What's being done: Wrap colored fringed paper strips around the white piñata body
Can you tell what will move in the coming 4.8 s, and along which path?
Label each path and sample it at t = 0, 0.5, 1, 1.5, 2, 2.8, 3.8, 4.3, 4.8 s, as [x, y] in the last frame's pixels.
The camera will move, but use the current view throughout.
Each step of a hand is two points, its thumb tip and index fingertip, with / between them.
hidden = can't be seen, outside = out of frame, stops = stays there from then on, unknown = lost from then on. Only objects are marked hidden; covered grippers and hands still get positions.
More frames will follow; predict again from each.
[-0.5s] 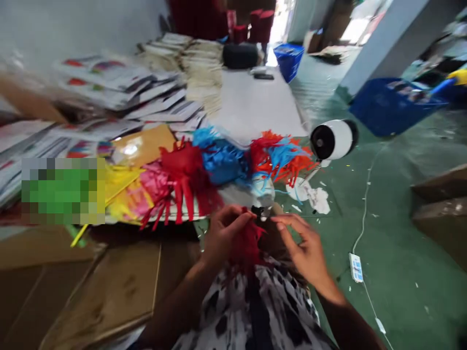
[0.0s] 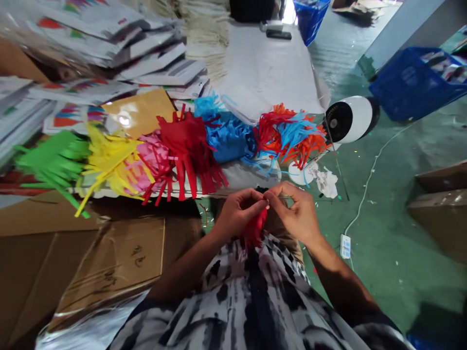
red fringed paper tassel: [255, 226] [240, 191] [248, 203] [239, 198] [235, 202] [245, 204] [223, 199] [227, 194] [232, 190]
left hand: [270, 202]/[264, 205] [238, 163]/[231, 168] [256, 190]/[252, 197] [244, 177]/[242, 182] [237, 185]/[235, 192] [250, 182]/[249, 186] [225, 184]/[224, 193] unknown
right hand: [267, 193]/[267, 202] [246, 204]/[236, 201] [257, 184]/[255, 189] [251, 105]/[252, 108] [249, 102]/[247, 100] [266, 166]/[267, 157] [254, 106]/[256, 106] [250, 113]/[255, 105] [247, 103]/[252, 95]

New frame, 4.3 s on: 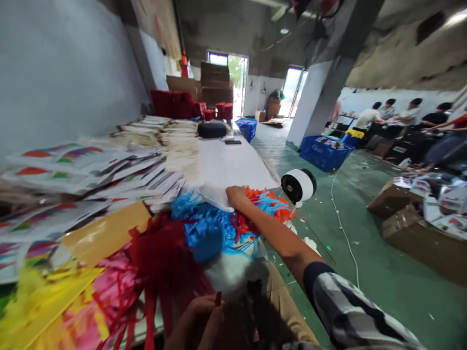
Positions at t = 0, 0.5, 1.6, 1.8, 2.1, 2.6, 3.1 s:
red fringed paper tassel: [220, 323] [225, 313] [233, 348] [237, 346] [238, 343] outside outside
right hand: [226, 201]/[229, 193] [223, 196]/[225, 189] [255, 301]/[244, 308] [259, 305]/[243, 311] [258, 314]/[237, 312] [256, 305]/[254, 305] [264, 303]/[265, 313]

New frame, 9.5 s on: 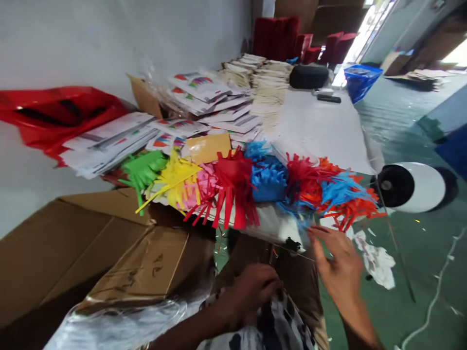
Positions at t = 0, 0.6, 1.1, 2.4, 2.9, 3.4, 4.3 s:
yellow fringed paper bundle: [175, 180] [175, 180] [180, 179] [185, 177] [180, 183] [174, 171] [174, 171]
left hand: [282, 285]/[280, 291] [190, 228]/[196, 227] [164, 173]/[171, 168] [175, 177]/[186, 170] [183, 175]/[187, 174] [185, 182]/[184, 184] [185, 186]/[177, 180]
right hand: [316, 239]/[312, 231] [204, 195]/[196, 182] [209, 191]/[203, 177] [205, 172]/[207, 172] [213, 174]/[215, 178] [217, 173]/[215, 175] [215, 166]/[214, 169]

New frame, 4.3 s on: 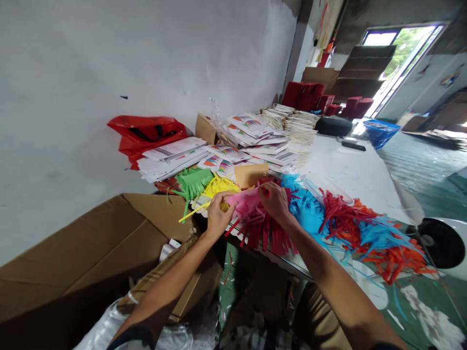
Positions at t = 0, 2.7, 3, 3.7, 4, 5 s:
pink fringed paper sheet: [247, 203] [373, 344] [353, 346] [315, 265] [317, 268] [327, 270]
stack of pink fringed paper: [247, 211] [245, 201] stops
right hand: [261, 188]/[258, 191] outside [405, 330]/[414, 347] [346, 268]/[341, 266] [325, 243]/[320, 240] [361, 297]/[352, 297]

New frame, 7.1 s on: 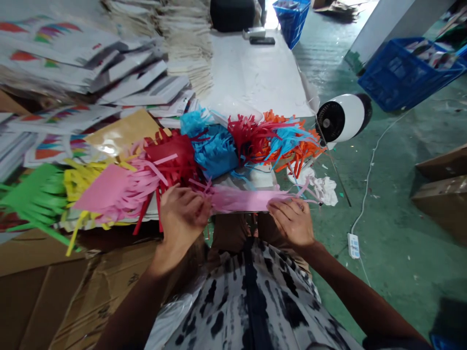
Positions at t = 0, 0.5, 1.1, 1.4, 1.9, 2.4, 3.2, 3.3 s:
pink fringed paper sheet: [244, 200] [260, 203] [256, 200] [255, 199] [255, 199] [261, 199] stops
left hand: [218, 204]/[215, 211] [251, 213]/[256, 210] [240, 200]/[236, 204] [241, 199]/[239, 196] [236, 210]/[249, 207] [255, 209]/[260, 206] [254, 202]/[255, 203] [253, 205]/[255, 204]
right hand: [272, 213]/[267, 207] [273, 211]/[269, 207] [270, 194]/[278, 199] [273, 199]/[269, 193] [277, 211]/[267, 201] [275, 207]/[268, 200] [265, 202]/[265, 199] [266, 203]/[265, 201]

